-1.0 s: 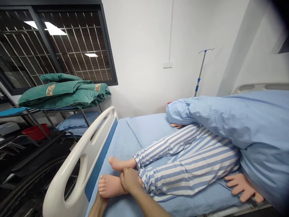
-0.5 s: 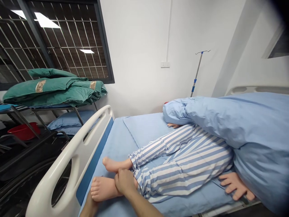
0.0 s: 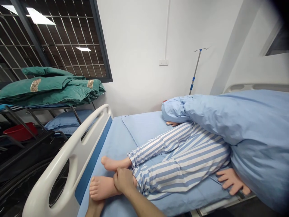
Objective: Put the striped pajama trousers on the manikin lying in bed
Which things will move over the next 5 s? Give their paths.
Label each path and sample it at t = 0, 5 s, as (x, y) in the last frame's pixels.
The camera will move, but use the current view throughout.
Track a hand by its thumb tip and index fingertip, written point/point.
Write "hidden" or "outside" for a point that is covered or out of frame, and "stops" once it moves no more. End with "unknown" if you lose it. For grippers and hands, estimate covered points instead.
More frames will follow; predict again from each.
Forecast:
left hand: (95, 183)/(99, 176) (132, 162)/(133, 152)
right hand: (118, 173)/(119, 174) (249, 188)/(231, 177)

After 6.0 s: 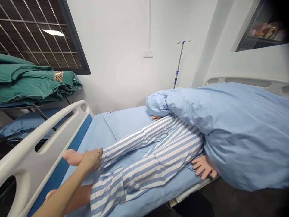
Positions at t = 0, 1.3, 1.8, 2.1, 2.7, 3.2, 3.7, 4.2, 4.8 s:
blue and white striped pajama trousers: (154, 154) (158, 152) (160, 154) (161, 153) (162, 153) (163, 151) (164, 150) (163, 152) (163, 146)
left hand: (102, 156)/(100, 154) (103, 164)/(105, 155) (100, 173)/(104, 167) (103, 174)/(106, 170) (103, 173)/(103, 168) (104, 172)/(102, 166) (106, 171)/(107, 171) (105, 148)/(108, 151) (109, 142)/(111, 145)
right hand: (217, 171)/(209, 167) (100, 180)/(96, 175) (102, 165)/(101, 160) (102, 163)/(101, 161) (102, 163)/(102, 162) (101, 165)/(98, 161) (103, 152)/(105, 156) (108, 142)/(108, 150) (120, 133)/(123, 138)

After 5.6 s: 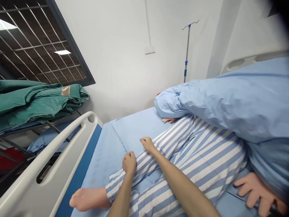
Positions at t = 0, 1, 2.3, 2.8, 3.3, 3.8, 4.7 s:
left hand: (130, 153)/(133, 158) (143, 142)/(143, 148) (159, 130)/(160, 135) unknown
right hand: (141, 140)/(145, 144) (151, 132)/(154, 137) (159, 126)/(162, 130) (166, 118)/(168, 122) (169, 122)/(171, 125) (138, 142)/(141, 144) (135, 143)/(137, 147)

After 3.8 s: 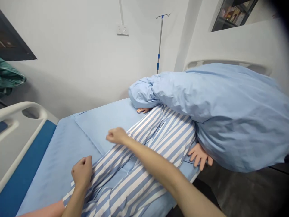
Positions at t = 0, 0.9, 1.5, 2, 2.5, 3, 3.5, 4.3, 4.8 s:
left hand: (91, 158)/(90, 167) (102, 145)/(109, 148) (114, 132)/(120, 137) (119, 134)/(121, 142) (126, 129)/(125, 135) (131, 130)/(130, 135) (136, 124)/(135, 125) (84, 163)/(86, 162) (91, 172)/(93, 172)
right hand: (111, 136)/(115, 138) (106, 138)/(109, 142) (118, 130)/(121, 136) (122, 121)/(125, 127) (129, 118)/(132, 124) (135, 111)/(137, 117) (140, 111)/(142, 118) (126, 133)/(129, 136) (94, 156)/(97, 160)

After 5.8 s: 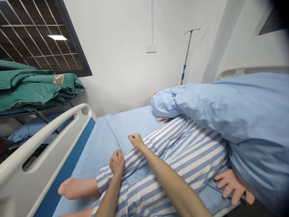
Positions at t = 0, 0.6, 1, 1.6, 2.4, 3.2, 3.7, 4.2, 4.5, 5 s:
blue and white striped pajama trousers: (172, 166) (172, 166) (172, 166) (172, 166) (172, 166) (172, 166) (172, 166) (172, 166) (172, 166) (178, 168)
left hand: (119, 151)/(122, 155) (129, 140)/(131, 145) (132, 142)/(132, 147) (141, 135)/(142, 139) (151, 131)/(152, 133) (158, 123)/(159, 128) (157, 127)/(159, 132) (159, 124)/(159, 128) (161, 132)/(161, 135) (110, 188)/(110, 196)
right hand: (130, 137)/(134, 142) (134, 135)/(138, 142) (140, 131)/(143, 138) (142, 130)/(141, 136) (151, 123)/(152, 130) (160, 120)/(160, 126) (164, 116)/(165, 124) (164, 117)/(163, 126) (157, 125)/(158, 131) (116, 180)/(124, 191)

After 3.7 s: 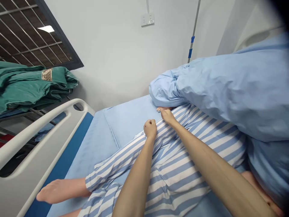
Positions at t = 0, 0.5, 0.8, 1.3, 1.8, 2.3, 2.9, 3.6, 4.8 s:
blue and white striped pajama trousers: (171, 162) (171, 162) (171, 162) (163, 203) outside (145, 211) (144, 215) (151, 216) (143, 216)
left hand: (153, 122)/(154, 127) (153, 118)/(154, 123) (156, 128)/(156, 131) (91, 198)/(92, 205) (85, 203)/(93, 194) (92, 191)/(98, 188) (88, 191)/(94, 192) (94, 192)/(100, 191) (101, 190)/(105, 194)
right hand: (161, 108)/(162, 117) (161, 109)/(160, 119) (152, 119)/(154, 126) (92, 192)/(104, 204) (78, 205)/(84, 216) (89, 193)/(90, 200) (89, 190)/(91, 198) (91, 189)/(94, 200) (107, 182)/(108, 194)

